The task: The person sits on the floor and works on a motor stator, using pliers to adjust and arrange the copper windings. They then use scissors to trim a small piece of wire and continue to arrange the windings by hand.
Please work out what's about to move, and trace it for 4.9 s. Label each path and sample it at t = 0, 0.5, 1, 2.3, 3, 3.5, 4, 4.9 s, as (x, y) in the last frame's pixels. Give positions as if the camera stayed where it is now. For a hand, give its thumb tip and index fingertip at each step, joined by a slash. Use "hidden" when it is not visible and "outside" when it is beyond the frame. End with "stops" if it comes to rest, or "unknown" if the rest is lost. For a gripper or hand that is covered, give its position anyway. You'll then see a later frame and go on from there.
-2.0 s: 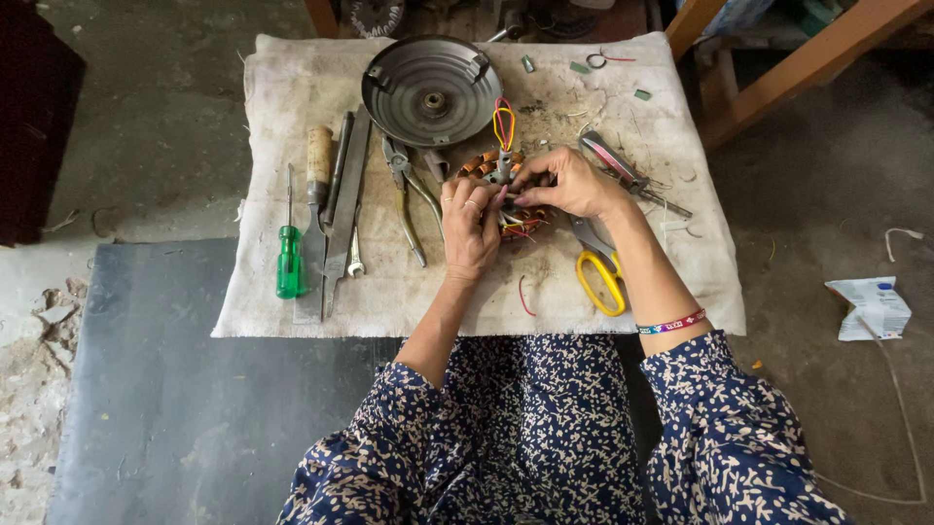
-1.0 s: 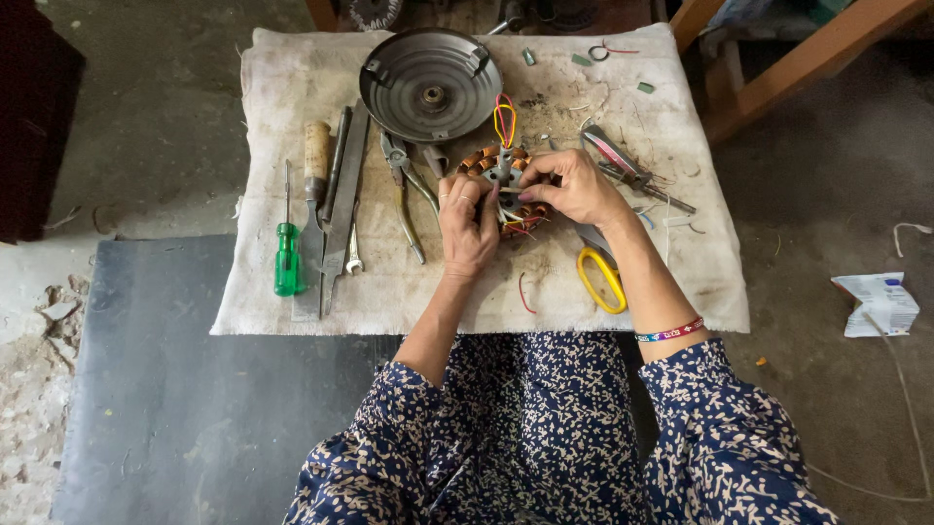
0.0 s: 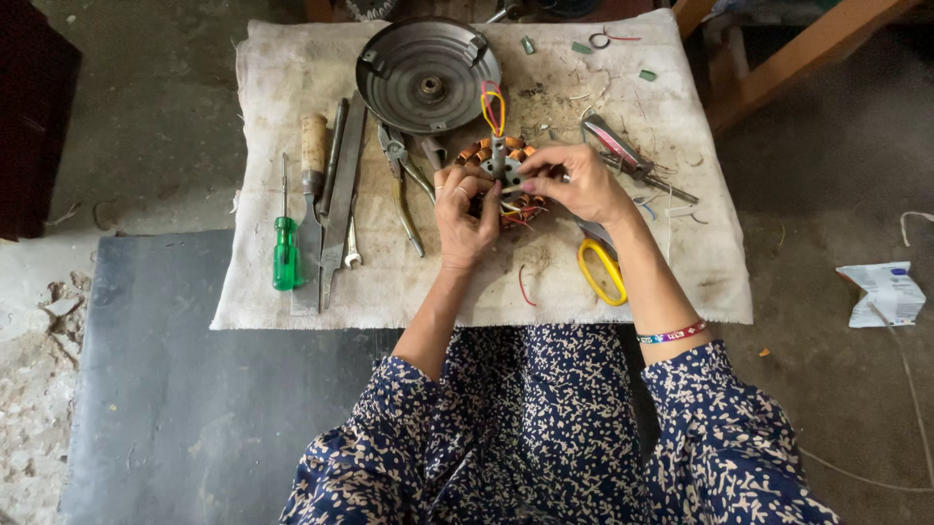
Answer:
left hand: (495, 186)/(491, 189) (478, 185)/(475, 178) (496, 225)/(479, 205) (483, 230)/(487, 207) (476, 216)/(490, 204) (478, 216)/(492, 199) (489, 213)/(496, 193) (492, 199)/(491, 190)
right hand: (524, 190)/(520, 176) (567, 171)/(568, 158) (560, 194)/(560, 177) (506, 219)/(511, 207) (501, 217)/(507, 212) (510, 203)/(518, 201) (513, 197)/(519, 194) (511, 201)/(515, 194)

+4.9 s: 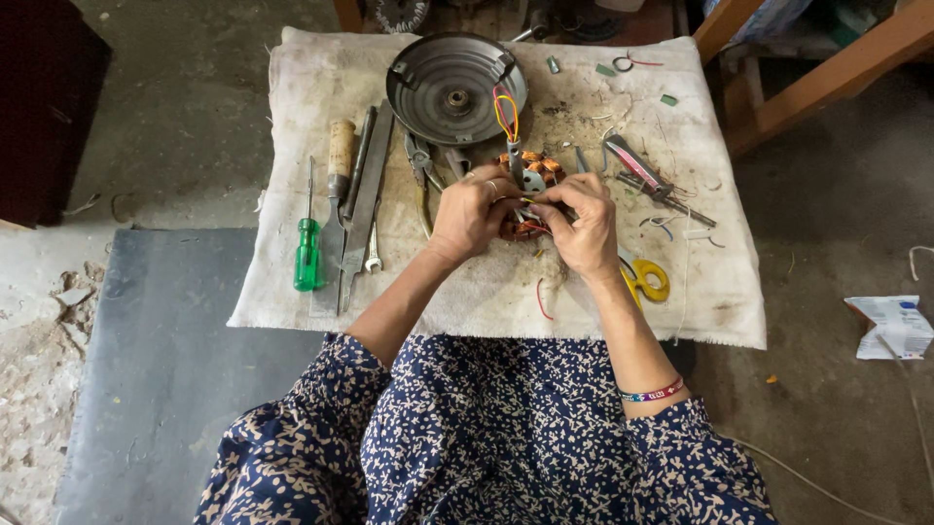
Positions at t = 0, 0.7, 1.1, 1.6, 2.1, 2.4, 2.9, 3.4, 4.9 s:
left hand: (517, 204)/(517, 194) (515, 206)/(516, 200) (534, 222)/(517, 202) (521, 205)/(519, 197) (535, 229)/(521, 202) (521, 208)/(522, 203) (529, 209)/(530, 190) (535, 229)/(520, 206) (522, 217)/(525, 197)
right hand: (537, 206)/(541, 199) (542, 207)/(540, 199) (543, 210)/(540, 198) (541, 206)/(542, 196) (544, 209)/(546, 199) (545, 212)/(544, 202) (547, 211)/(548, 202) (544, 208)/(551, 193) (571, 191)/(570, 173)

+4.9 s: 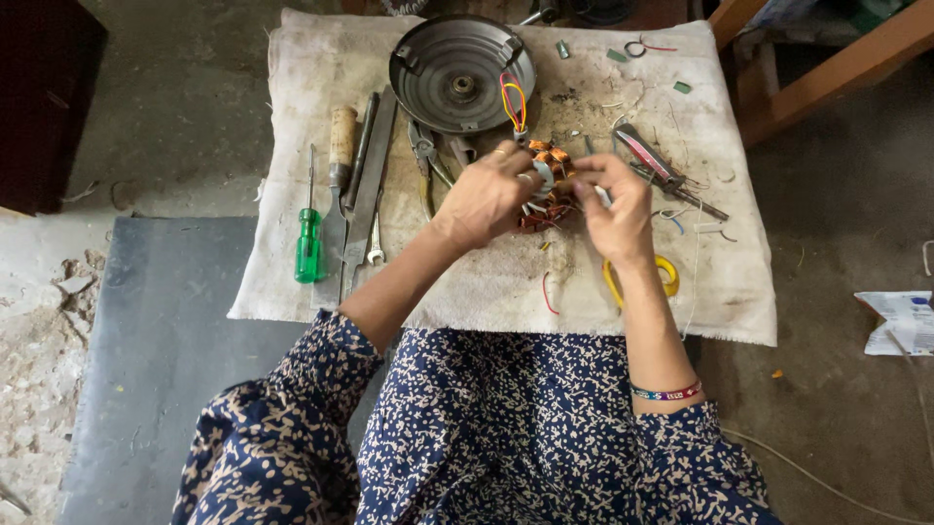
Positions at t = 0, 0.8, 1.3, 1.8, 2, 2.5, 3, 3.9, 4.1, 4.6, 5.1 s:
left hand: (526, 209)/(529, 188) (489, 204)/(494, 187) (495, 208)/(502, 183) (500, 197)/(509, 179) (503, 194)/(505, 178) (503, 190)/(499, 178) (502, 197)/(500, 179) (505, 191)/(499, 178) (506, 191)/(498, 179) (505, 198)/(497, 185) (509, 201)/(507, 184)
right hand: (576, 182)/(575, 164) (513, 201)/(529, 172) (516, 191)/(532, 162) (523, 189)/(543, 163) (515, 194)/(532, 155) (518, 189)/(531, 158) (526, 191)/(529, 179) (549, 192)/(535, 164) (549, 190)/(531, 161) (546, 195)/(530, 172) (546, 185)/(546, 175)

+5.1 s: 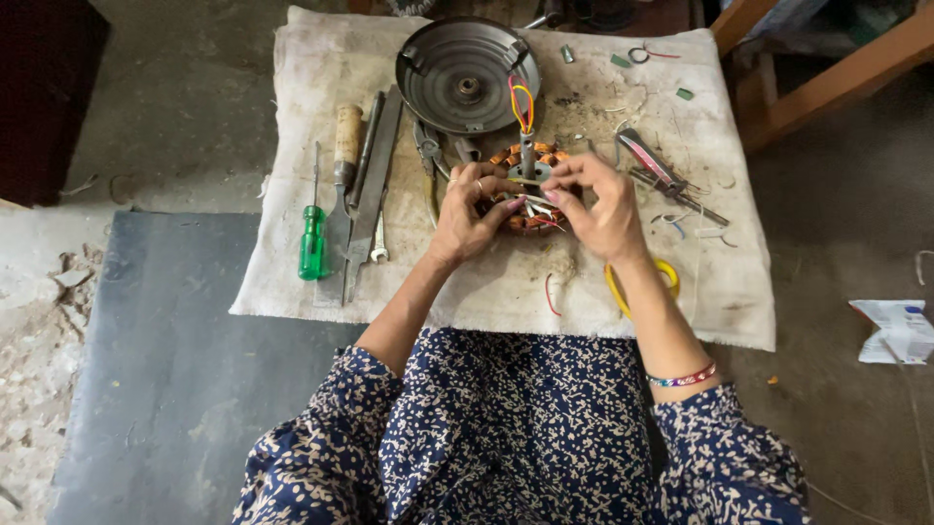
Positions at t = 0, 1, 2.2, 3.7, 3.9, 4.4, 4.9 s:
left hand: (517, 207)/(516, 189) (517, 232)/(516, 204) (501, 221)/(501, 211) (510, 230)/(527, 203) (518, 223)/(533, 205) (529, 217)/(540, 202) (529, 219)/(532, 211)
right hand: (556, 192)/(556, 182) (597, 202)/(607, 178) (515, 216)/(534, 219) (540, 226)/(545, 217) (542, 225)/(548, 219) (546, 218)/(554, 216) (539, 222)/(554, 221)

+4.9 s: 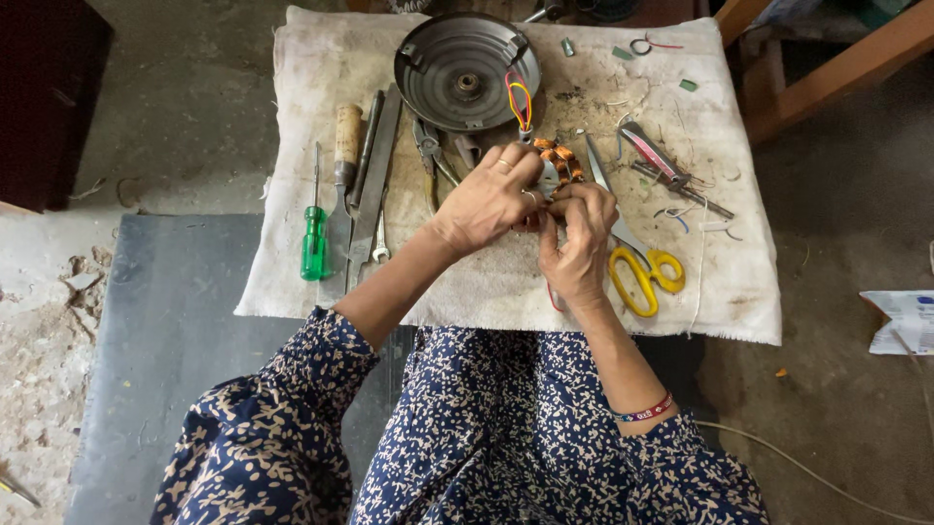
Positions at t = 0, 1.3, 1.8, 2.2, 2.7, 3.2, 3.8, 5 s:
left hand: (529, 212)/(532, 203) (527, 204)/(539, 190) (528, 210)/(537, 192) (527, 214)/(533, 194) (525, 213)/(536, 195) (530, 213)/(538, 198) (527, 216)/(534, 196) (512, 220)/(523, 199)
right hand: (539, 214)/(554, 213) (550, 225)/(549, 211) (548, 238)/(548, 211) (541, 231)/(548, 214) (545, 220)/(554, 211) (550, 223)/(554, 214) stops

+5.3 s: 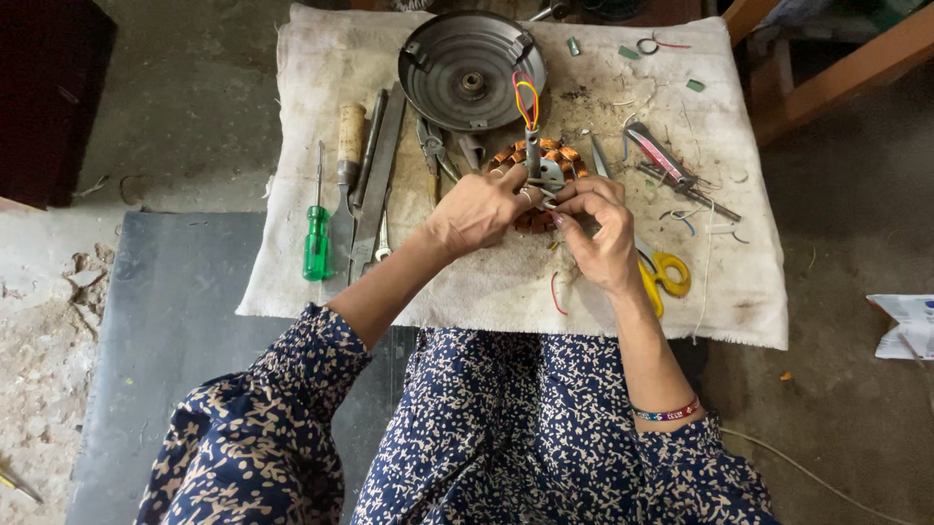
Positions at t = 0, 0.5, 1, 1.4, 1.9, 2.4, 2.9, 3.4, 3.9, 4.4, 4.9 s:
left hand: (508, 212)/(538, 189) (513, 199)/(528, 189) (517, 193)/(528, 187) (515, 202)/(512, 205) (511, 196)/(505, 190) (510, 194)/(504, 186) (513, 200)/(509, 190) (521, 201)/(504, 190) stops

